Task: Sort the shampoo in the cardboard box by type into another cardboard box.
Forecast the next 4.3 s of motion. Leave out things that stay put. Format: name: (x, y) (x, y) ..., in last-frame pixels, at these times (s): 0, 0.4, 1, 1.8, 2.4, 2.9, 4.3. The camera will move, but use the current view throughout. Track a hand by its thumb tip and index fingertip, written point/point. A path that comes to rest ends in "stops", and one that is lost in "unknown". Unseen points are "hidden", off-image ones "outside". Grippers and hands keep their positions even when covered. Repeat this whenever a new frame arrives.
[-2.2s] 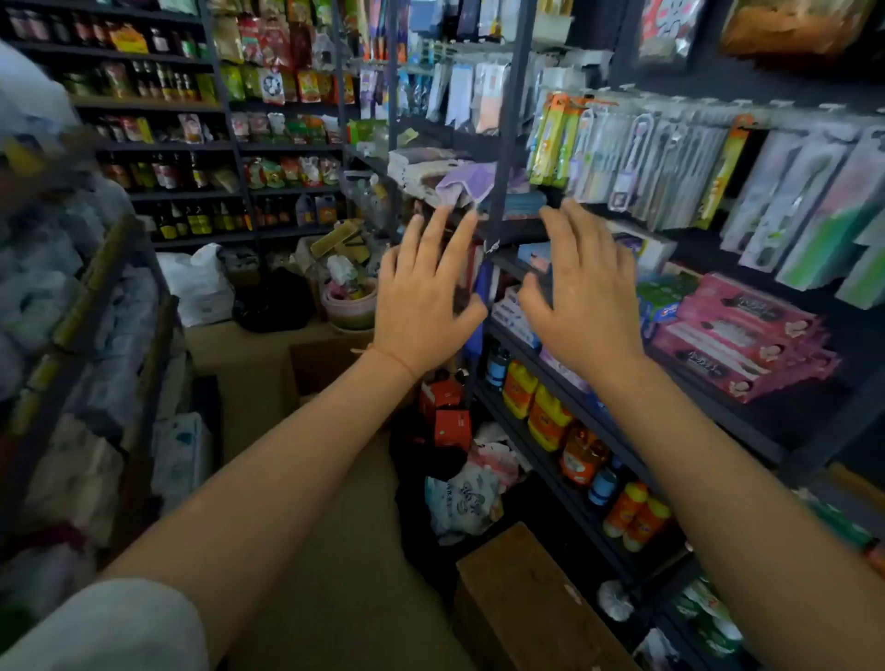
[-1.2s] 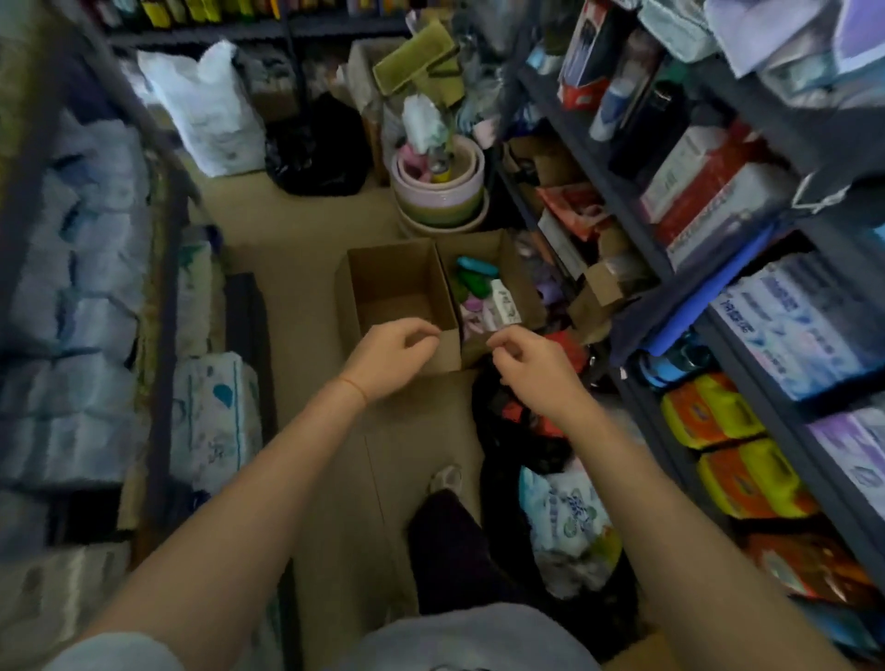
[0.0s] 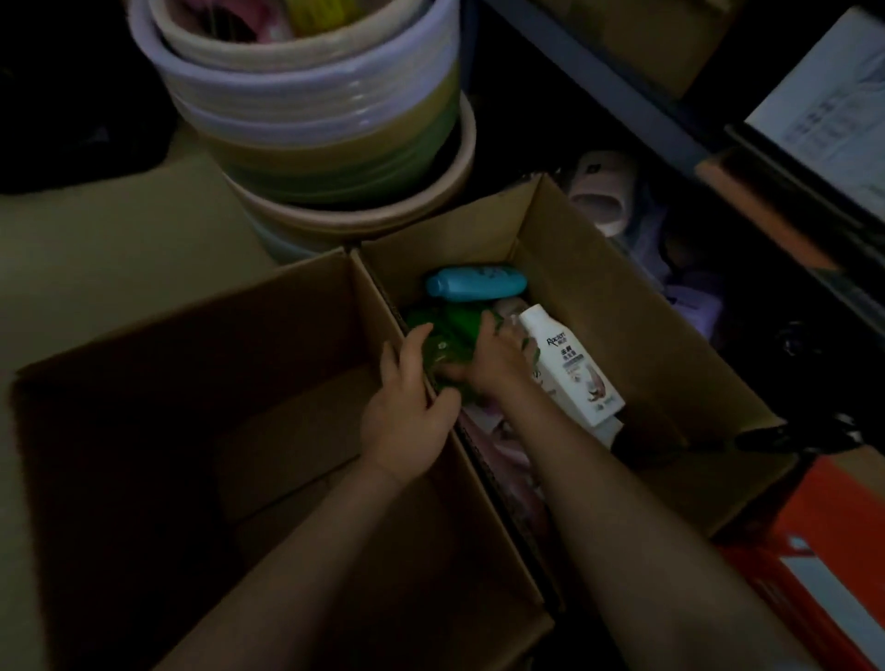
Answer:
olive green shampoo bottle: (440, 346) (442, 354) (457, 354) (406, 305) (294, 473) (251, 482) (251, 482)
bright green shampoo bottle: (467, 324) (465, 320) (481, 328) (391, 388) (318, 437) (336, 459) (336, 459)
magenta shampoo bottle: (491, 374) (491, 374) (491, 374) (491, 374) (491, 374) (491, 374) (466, 371)
tall pearl white shampoo bottle: (549, 413) (549, 413) (549, 413) (549, 413) (549, 413) (549, 413) (471, 323)
left hand: (455, 389)/(430, 322) (454, 388)/(437, 322) (456, 383)/(439, 317) (201, 410)/(139, 359) (74, 518)/(30, 460) (466, 384)/(388, 341) (462, 377)/(407, 324)
right hand: (437, 365)/(490, 310) (439, 377)/(492, 304) (464, 392)/(507, 325) (402, 391)/(403, 319) (288, 495)/(333, 441) (504, 325)/(496, 332) (452, 300)/(465, 323)

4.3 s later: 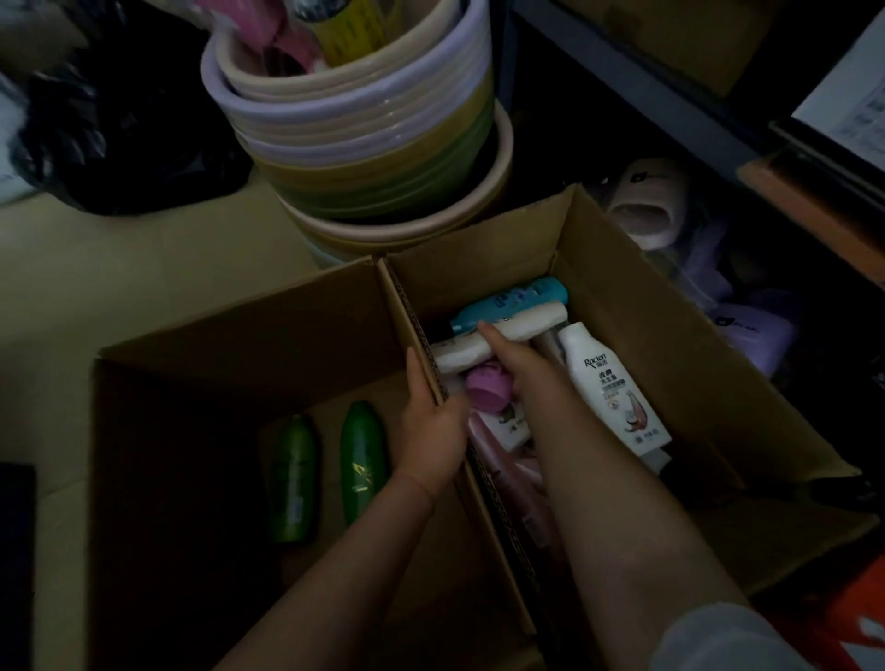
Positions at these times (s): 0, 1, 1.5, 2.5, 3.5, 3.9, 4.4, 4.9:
magenta shampoo bottle: (489, 386) (393, 329) (287, 546) (309, 532) stops
tall pearl white shampoo bottle: (498, 338) (465, 386) (344, 510) (417, 578) stops
white Rejoice bottle with brown picture: (615, 392) (615, 392) (615, 392) (603, 385) (346, 657) stops
slim white Rejoice bottle: hidden (571, 444) (571, 444) (571, 444) (571, 444) (571, 444) (562, 420) (517, 377)
left hand: (471, 391)/(423, 335) (353, 378)/(369, 374) (300, 522)/(285, 522) (522, 392)/(517, 389) (319, 440)/(320, 426) (493, 423)/(499, 386) (499, 411)/(502, 393) (455, 358)/(406, 318)
right hand: (477, 313)/(497, 338) (471, 324)/(448, 322) (330, 477)/(356, 468) (581, 439)/(638, 417) (318, 447)/(313, 447) (582, 373)/(588, 380) (541, 459)/(604, 420) (504, 332)/(513, 324)

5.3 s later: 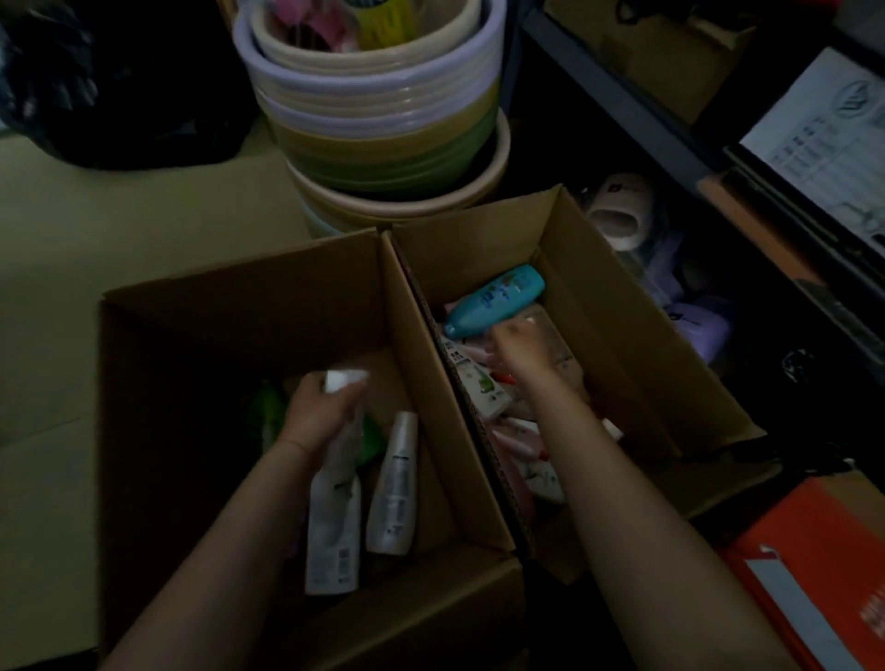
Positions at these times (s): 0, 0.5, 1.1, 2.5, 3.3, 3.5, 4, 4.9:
slim white Rejoice bottle: (340, 440) (386, 528) stops
white Rejoice bottle with green picture: (477, 379) (470, 378) (503, 341) (366, 377) stops
tall rose pink shampoo bottle: (509, 477) (509, 477) (509, 477) (497, 459) (521, 390) (473, 328) (397, 451) (371, 435)
pale pink shampoo bottle: (517, 441) (517, 441) (517, 441) (517, 441) (517, 441) (517, 441) (517, 441) (520, 341)
left hand: (371, 377)/(352, 375) (468, 361)/(424, 343) (471, 359)/(417, 346) (474, 387)/(433, 358) (475, 382)/(434, 359) (430, 328)/(422, 321) (424, 367)/(399, 365) (463, 373)/(455, 363)
right hand: (493, 328)/(483, 337) (475, 380)/(491, 388) (519, 338)/(520, 349) (479, 402)/(481, 406) (533, 320)/(511, 351) (484, 282)/(465, 302) (494, 343)/(484, 350) (504, 343)/(514, 336)

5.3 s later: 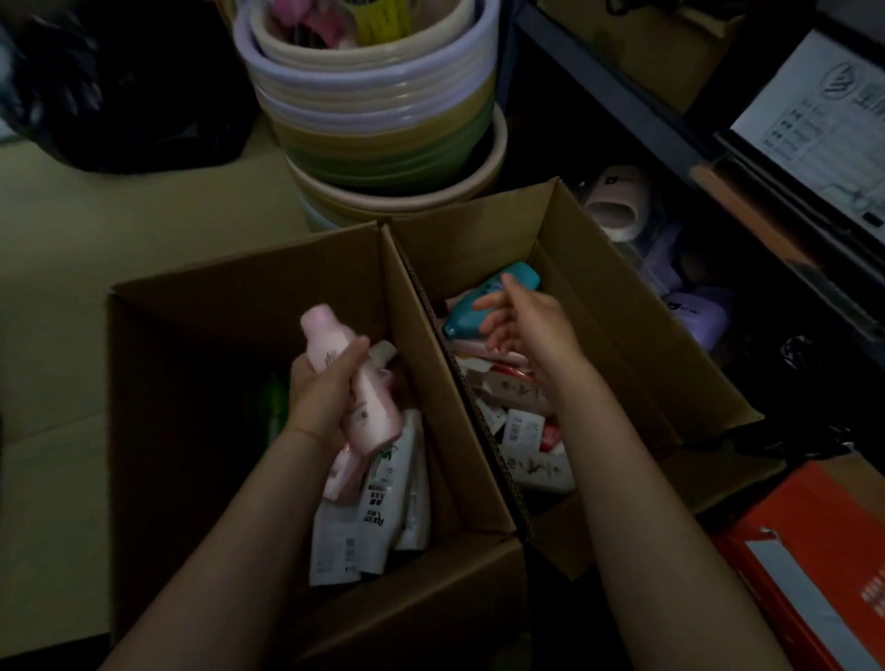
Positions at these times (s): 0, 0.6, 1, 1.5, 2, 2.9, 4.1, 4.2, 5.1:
pale pink shampoo bottle: (351, 380) hidden hidden hidden hidden (368, 486) stops
beige shampoo bottle: (509, 389) (500, 387) (489, 389) (502, 311) (387, 454) (427, 492) stops
beige shampoo bottle: (555, 340) (555, 340) (555, 340) hidden hidden (517, 347) (385, 349) (373, 349) (373, 349)
blue shampoo bottle: (484, 302) (484, 302) (484, 302) (484, 302) (484, 302) (484, 302) (484, 302) (484, 302) (503, 297)
left hand: (370, 343)/(349, 353) (458, 363)/(442, 334) (463, 360)/(448, 334) (464, 341)/(446, 338) (395, 344)/(378, 356) (475, 343)/(429, 307) (454, 284)/(405, 293) (451, 279)/(407, 287) (440, 266)/(420, 276)
right hand: (507, 280)/(477, 312) (496, 400)/(521, 379) (497, 409)/(508, 380) (508, 272)/(475, 296) (503, 291)/(491, 294) (506, 348)/(503, 358) (508, 307)/(497, 320) (509, 309)/(502, 326) (515, 292)/(504, 303)

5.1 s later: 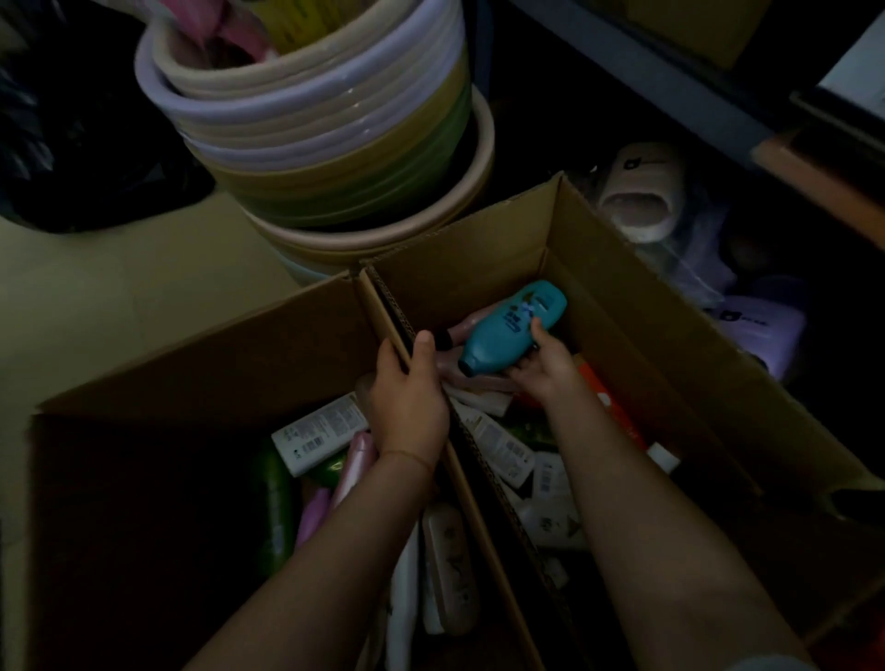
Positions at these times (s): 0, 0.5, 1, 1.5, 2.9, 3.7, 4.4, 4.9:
blue shampoo bottle: (512, 328) (407, 376) (251, 536) stops
pale pink shampoo bottle: (470, 322) (470, 322) (470, 322) (486, 316) (511, 315) (326, 456) stops
large pale pink shampoo bottle: (477, 378) (477, 378) (477, 378) (477, 378) (477, 378) (477, 378) (474, 379) (507, 334)
left hand: (421, 324)/(404, 326) (254, 383)/(303, 376) (444, 346)/(366, 302) (424, 342)/(362, 297) (420, 336)/(361, 300) (459, 378)/(398, 340) (452, 383)/(397, 336) (432, 369)/(399, 353)
right hand: (527, 317)/(516, 327) (445, 299)/(417, 340) (519, 323)/(498, 329) (504, 302)/(489, 315) (527, 243)/(487, 280) (516, 355)/(511, 359) (476, 410)/(506, 363) (506, 324)/(502, 325)

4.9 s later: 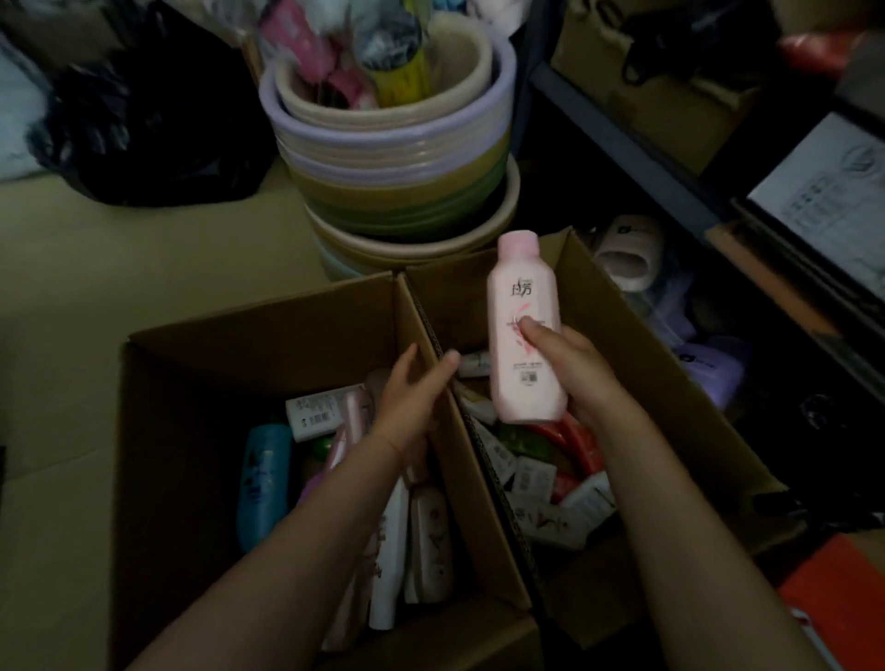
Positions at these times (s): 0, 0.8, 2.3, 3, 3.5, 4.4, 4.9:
large pale pink shampoo bottle: (524, 329) (386, 568) stops
white bottle with gold cap and blue print: (474, 364) (474, 364) (359, 442) stops
small white shampoo bottle: (476, 405) (476, 405) (476, 405) (449, 386) (506, 368) (453, 465) (426, 516)
white bottle with barcode label: (494, 451) (494, 451) (494, 451) (494, 451) (494, 451) (494, 451) (471, 434)
left hand: (460, 352)/(428, 342) (466, 347)/(418, 313) (369, 371)/(369, 390) (449, 383)/(438, 350) (460, 369)/(433, 334) (482, 391)/(433, 369) (463, 402)/(437, 378)
right hand: (521, 325)/(516, 328) (507, 365)/(501, 378) (478, 324)/(460, 347) (451, 402)/(468, 394) (496, 389)/(509, 387) (479, 409)/(487, 414) (460, 455)/(475, 439)

